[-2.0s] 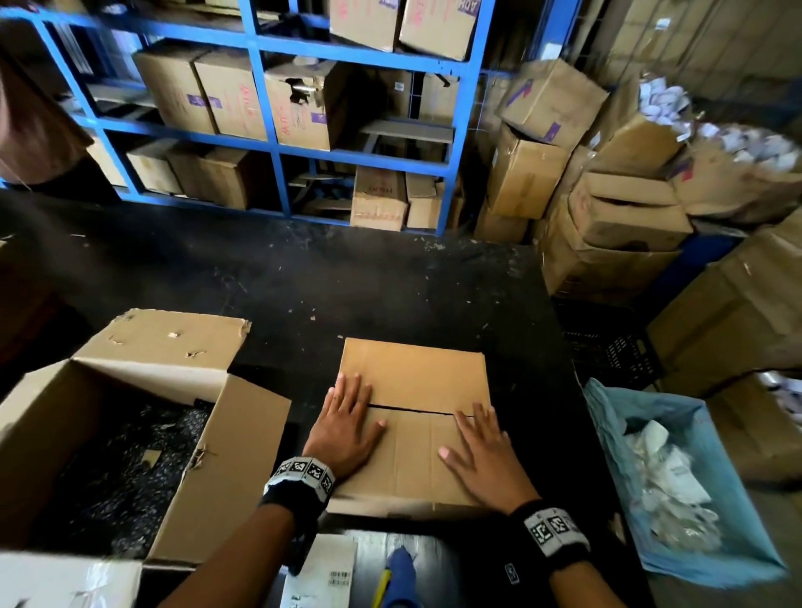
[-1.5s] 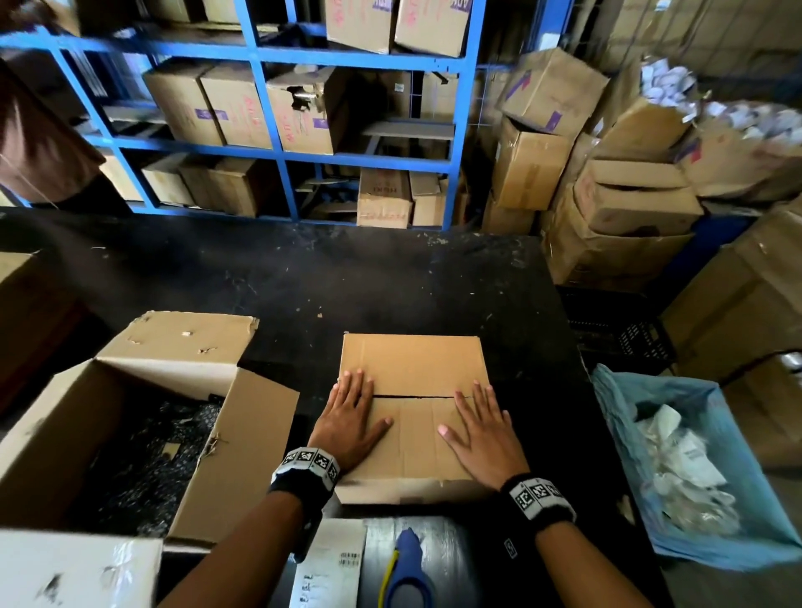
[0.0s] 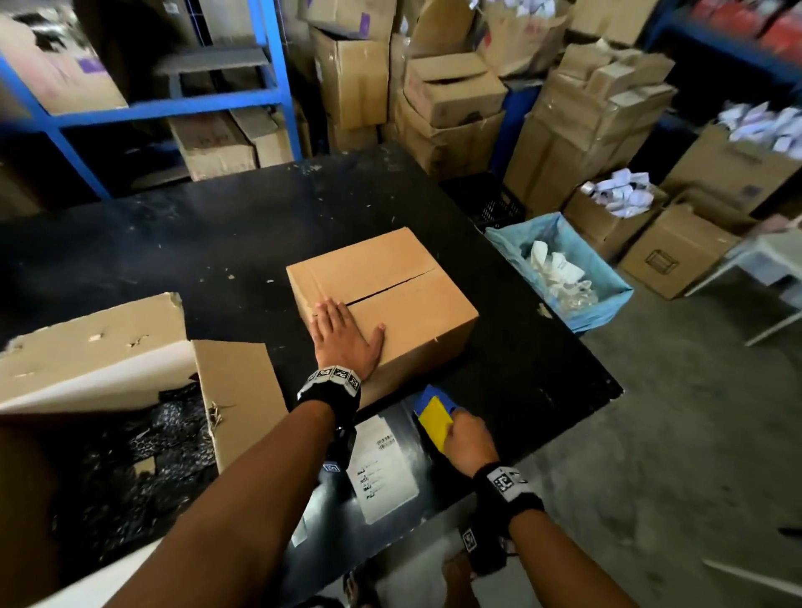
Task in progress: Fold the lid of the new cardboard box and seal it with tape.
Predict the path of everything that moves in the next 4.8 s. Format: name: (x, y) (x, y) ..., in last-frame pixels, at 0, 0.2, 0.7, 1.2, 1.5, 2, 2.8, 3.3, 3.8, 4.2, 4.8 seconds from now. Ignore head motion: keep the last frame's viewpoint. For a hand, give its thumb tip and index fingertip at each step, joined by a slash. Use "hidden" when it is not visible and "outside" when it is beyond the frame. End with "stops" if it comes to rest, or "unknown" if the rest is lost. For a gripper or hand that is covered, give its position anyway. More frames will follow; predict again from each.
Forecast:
blue and yellow tape dispenser: (437, 419) (453, 391) (398, 270) (373, 259) (366, 254) (367, 260) (379, 266) (379, 271) stops
left hand: (381, 324)/(336, 304) (381, 323)/(337, 304) (378, 322)/(336, 301) (323, 291)/(320, 285) (322, 268)/(336, 273) (325, 276)/(333, 277) (266, 318)/(274, 323) (273, 327)/(280, 330) (287, 337)/(294, 339) (304, 333)/(313, 337) (295, 314)/(284, 316)
right hand: (453, 427)/(451, 427) (474, 389)/(466, 388) (417, 284)/(401, 252) (382, 272)/(363, 240) (377, 262)/(356, 234) (374, 265)/(352, 239) (382, 273)/(363, 251) (381, 279)/(364, 260) stops

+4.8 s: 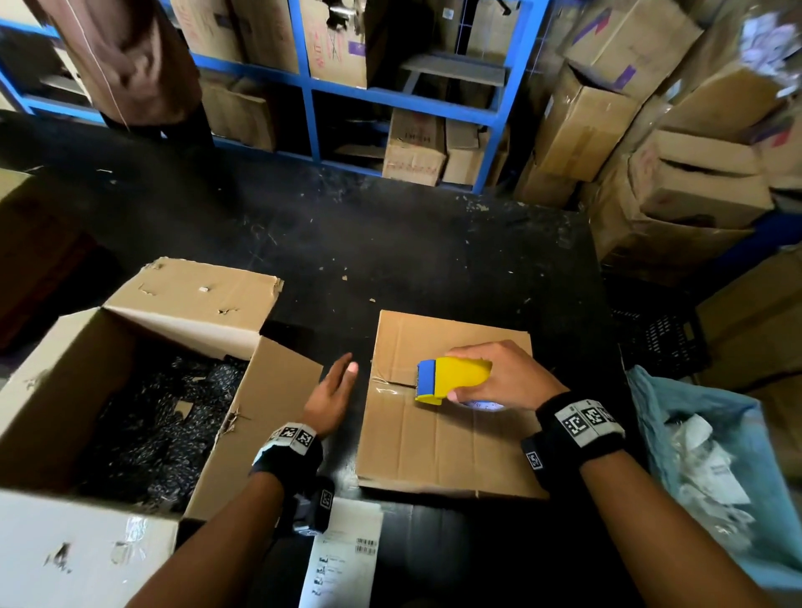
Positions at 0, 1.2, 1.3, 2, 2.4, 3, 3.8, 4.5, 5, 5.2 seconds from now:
blue and yellow tape dispenser: (456, 381) (472, 377) (492, 379) (528, 392) (525, 393) (589, 402) (588, 419) (601, 433) (582, 445) (595, 453)
left hand: (356, 366)/(351, 355) (421, 408)/(399, 366) (422, 410)/(401, 365) (425, 410)/(404, 365) (492, 436)/(470, 388) (503, 438)/(477, 390) (540, 457)/(528, 402) (565, 478)/(550, 422) (566, 478)/(553, 418) (564, 469)/(561, 414)
right hand: (449, 396)/(449, 354) (479, 403)/(472, 369) (500, 404)/(492, 371) (530, 413)/(544, 399) (530, 416)/(533, 395) (609, 424)/(597, 384) (600, 443)/(596, 416) (617, 458)/(610, 425) (587, 470)/(584, 435) (605, 478)/(602, 443)

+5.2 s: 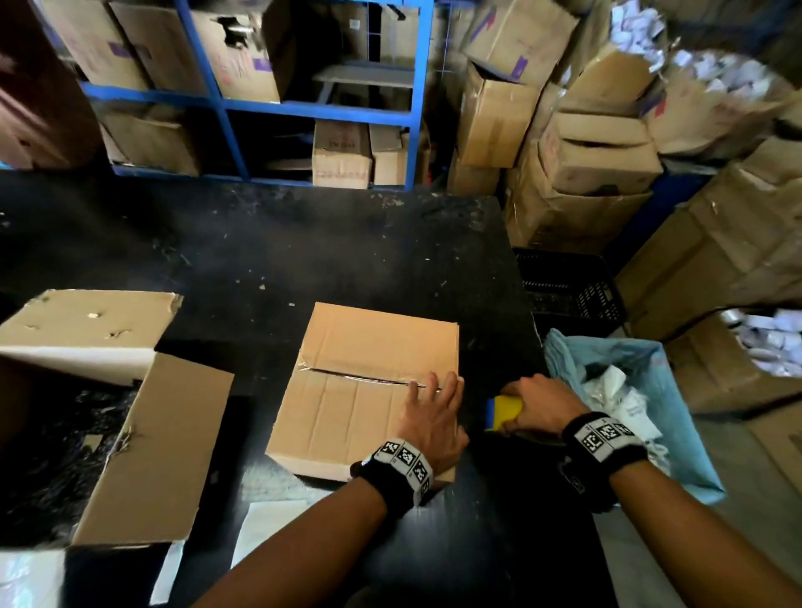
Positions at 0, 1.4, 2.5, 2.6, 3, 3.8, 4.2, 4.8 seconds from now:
small brown cardboard box: (371, 390) (371, 390) (386, 395) (396, 398) (390, 398) (357, 375) (371, 385) (370, 392)
blue and yellow tape dispenser: (509, 412) (388, 561) (393, 568) stops
left hand: (462, 429)/(457, 379) (346, 474)/(337, 425) (356, 381)/(345, 352) (365, 382)/(356, 350) (371, 383)/(359, 350) (359, 460)/(349, 409) (297, 457)/(336, 416) (248, 507)/(229, 471)
right hand: (498, 430)/(500, 400) (376, 575)/(381, 580) (445, 437)/(432, 392) (463, 437)/(443, 400) (477, 413)/(429, 365) (376, 444)/(387, 384) (362, 455)/(394, 400) (298, 452)/(320, 407)

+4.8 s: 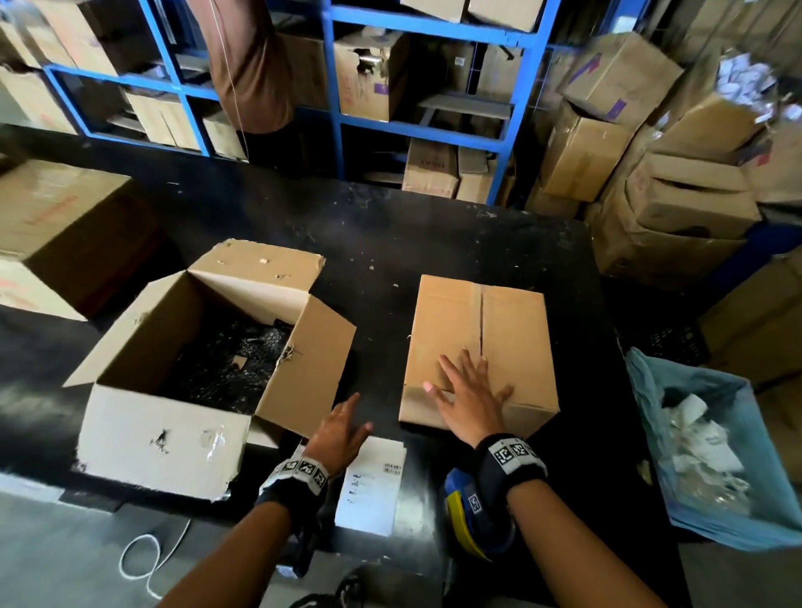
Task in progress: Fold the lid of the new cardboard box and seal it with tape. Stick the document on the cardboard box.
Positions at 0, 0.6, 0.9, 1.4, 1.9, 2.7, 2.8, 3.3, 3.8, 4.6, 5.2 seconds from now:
white printed label: (371, 485) (371, 485) (371, 486) (367, 478) (418, 380) (445, 335) (445, 337) (435, 349) (369, 412) (450, 363) (532, 369)
white label backing paper: hidden hidden hidden hidden hidden hidden hidden hidden hidden (360, 348) (351, 329)
left hand: (372, 424)/(355, 397) (347, 491)/(337, 482) (343, 487)/(338, 482) (346, 461)/(343, 460) (393, 373)/(389, 370) (383, 366)/(390, 365) (385, 366)/(391, 365) (385, 360)/(394, 357) (381, 369)/(392, 367) (319, 328)/(328, 327) (339, 339)/(349, 348)
right hand: (427, 383)/(441, 355) (425, 387)/(435, 360) (426, 387)/(436, 360) (431, 383)/(436, 361) (436, 378)/(436, 366) (460, 329)/(466, 318) (459, 328)/(466, 317) (447, 339)/(462, 324) (385, 368)/(386, 367) (500, 360)/(488, 358) (571, 360)/(565, 360)

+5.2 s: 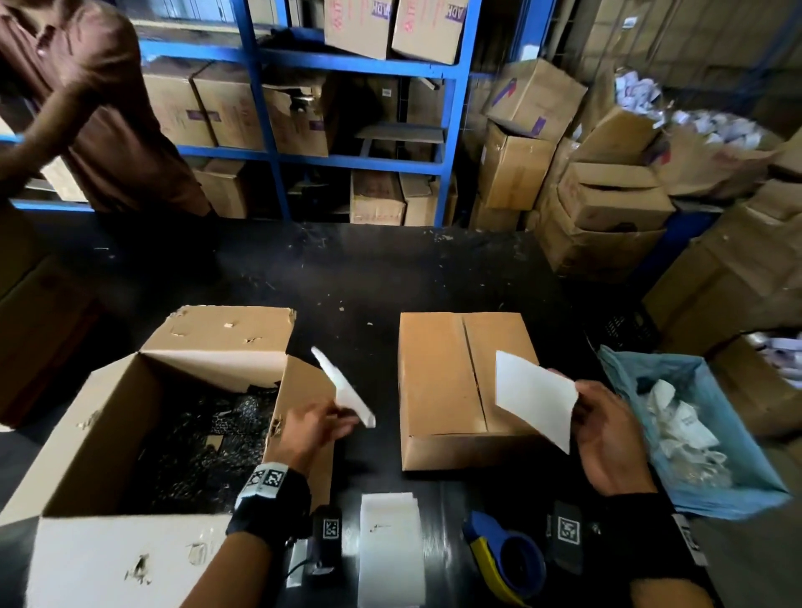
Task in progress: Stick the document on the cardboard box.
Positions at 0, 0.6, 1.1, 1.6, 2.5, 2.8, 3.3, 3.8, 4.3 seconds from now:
white printed label: (535, 397) (472, 366) (451, 371) (441, 382) (423, 400) (433, 407) (441, 370) stops
white label backing paper: (343, 387) (376, 443) (386, 442) stops
left hand: (332, 402)/(344, 409) (376, 435)/(361, 443) (412, 355)/(413, 367) (421, 369)/(423, 371) (390, 408)/(391, 407) (404, 407)/(403, 405) (401, 376)/(399, 372) stops
right hand: (577, 386)/(571, 387) (500, 354)/(491, 349) (468, 357)/(459, 358) (439, 428)/(437, 402) (454, 408)/(456, 402) (465, 403)/(464, 401) (467, 367)/(465, 371) (462, 367)/(460, 370) (460, 371)/(458, 373)

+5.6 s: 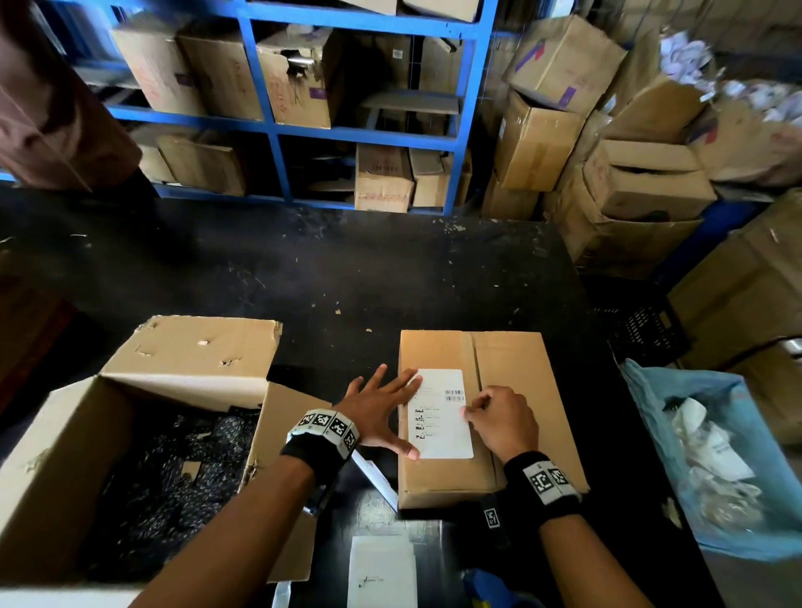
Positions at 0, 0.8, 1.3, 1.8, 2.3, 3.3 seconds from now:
left hand: (415, 459)/(420, 378) (415, 463)/(419, 377) (433, 447)/(424, 381) (450, 405)/(439, 368) (474, 489)/(468, 440) (475, 469)/(457, 429)
right hand: (464, 407)/(471, 408) (442, 429)/(444, 389) (467, 503)/(463, 446) (482, 494)/(473, 441) (496, 468)/(488, 431) (508, 463)/(506, 424)

